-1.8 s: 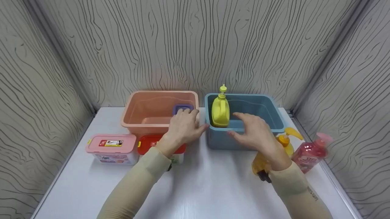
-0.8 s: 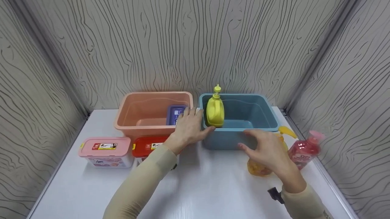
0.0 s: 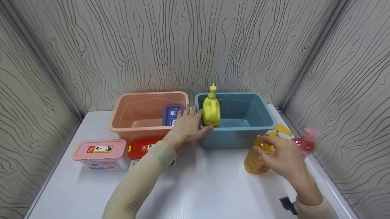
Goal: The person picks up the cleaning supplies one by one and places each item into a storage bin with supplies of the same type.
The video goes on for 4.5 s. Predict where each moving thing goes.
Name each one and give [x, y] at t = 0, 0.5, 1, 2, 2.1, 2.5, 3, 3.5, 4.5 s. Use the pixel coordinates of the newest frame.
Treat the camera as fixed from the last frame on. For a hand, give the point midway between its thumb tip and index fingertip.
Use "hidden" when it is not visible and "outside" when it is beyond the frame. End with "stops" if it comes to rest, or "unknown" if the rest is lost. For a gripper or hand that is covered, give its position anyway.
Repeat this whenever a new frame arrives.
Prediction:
orange pump bottle of dish soap: [261, 155] [261, 155] [261, 155] [262, 154] [262, 154] [262, 154] [262, 154] [263, 153] [265, 146]
right hand: [261, 148] [273, 149] [280, 146] [277, 143] [276, 142] [277, 141] [277, 140] [278, 139] [281, 132]

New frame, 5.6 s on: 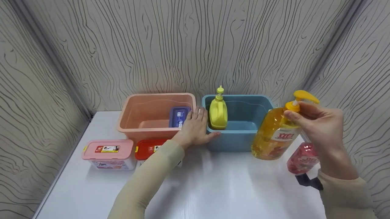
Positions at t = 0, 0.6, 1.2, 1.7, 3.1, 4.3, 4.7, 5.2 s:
orange pump bottle of dish soap: [277, 133] [269, 119] [264, 109] [261, 105] [249, 111] [243, 117] [242, 119] [241, 120]
right hand: [294, 113] [286, 95] [278, 85] [274, 81] [259, 95] [250, 107] [248, 110] [247, 113]

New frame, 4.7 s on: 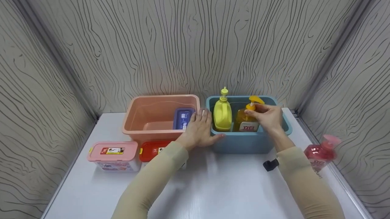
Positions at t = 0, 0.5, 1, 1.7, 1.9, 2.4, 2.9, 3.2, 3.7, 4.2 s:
right hand: [253, 111] [251, 115] [250, 117] [249, 119] [250, 118] [250, 119] [252, 118] [253, 119] [259, 119] [263, 123]

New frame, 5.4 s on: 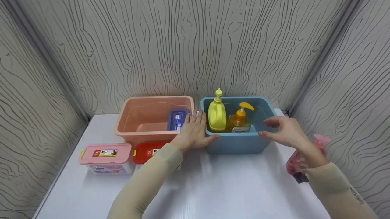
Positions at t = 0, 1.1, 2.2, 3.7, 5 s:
right hand: [266, 133] [276, 142] [294, 152] [322, 156] [319, 149]

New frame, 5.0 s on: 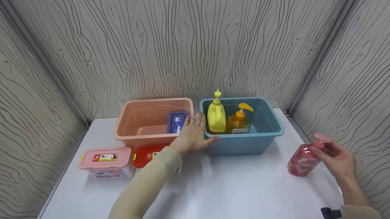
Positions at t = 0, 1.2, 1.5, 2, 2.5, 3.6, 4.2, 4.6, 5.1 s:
pink pump bottle of soap: [305, 159] [306, 159] [306, 159] [306, 159] [306, 159] [311, 151] [313, 147] [311, 144] [310, 142]
right hand: [320, 149] [320, 149] [320, 149] [321, 148] [321, 148] [332, 137] [335, 131] [333, 128] [331, 125]

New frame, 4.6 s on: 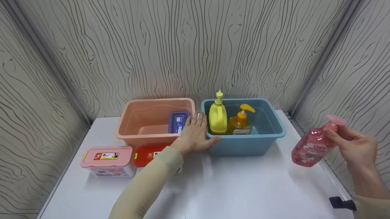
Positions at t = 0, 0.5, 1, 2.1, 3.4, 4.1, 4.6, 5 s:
pink pump bottle of soap: [313, 146] [312, 144] [310, 139] [298, 126] [280, 112] [276, 110] [273, 110] [272, 111]
right hand: [336, 130] [333, 128] [332, 120] [315, 107] [293, 91] [288, 91] [285, 91] [284, 93]

